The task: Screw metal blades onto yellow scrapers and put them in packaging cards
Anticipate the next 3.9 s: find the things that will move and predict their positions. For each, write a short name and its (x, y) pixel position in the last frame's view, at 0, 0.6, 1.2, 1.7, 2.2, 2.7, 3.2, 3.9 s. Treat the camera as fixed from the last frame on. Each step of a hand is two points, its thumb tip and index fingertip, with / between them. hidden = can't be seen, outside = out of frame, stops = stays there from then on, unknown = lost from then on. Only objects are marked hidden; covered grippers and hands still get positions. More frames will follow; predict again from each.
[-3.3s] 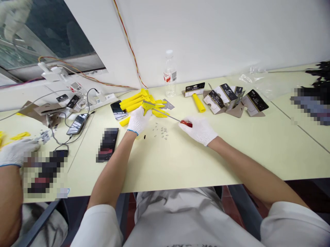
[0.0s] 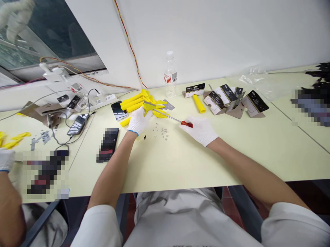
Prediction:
right hand: (182, 124)/(186, 129) (181, 128)/(182, 128) (183, 124)/(183, 125) (179, 125)/(186, 134) (182, 124)/(184, 128) (179, 125)/(184, 132) (178, 126)/(188, 136) (178, 126)/(181, 132)

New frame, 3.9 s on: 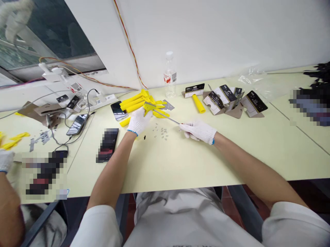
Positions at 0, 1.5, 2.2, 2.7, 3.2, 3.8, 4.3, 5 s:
red-handled screwdriver: (180, 124) (185, 115) stops
left hand: (152, 109)/(150, 108) (152, 110)/(149, 109) (154, 109)/(151, 110) (152, 112)/(149, 118) (153, 113)/(149, 118) (152, 113)/(147, 117) (153, 114)/(151, 116) (153, 115)/(150, 118)
right hand: (178, 126)/(181, 132) (189, 118)/(189, 118) (170, 131)/(168, 131) (169, 131)/(168, 133) (167, 123)/(170, 122) (156, 114)/(157, 114) stops

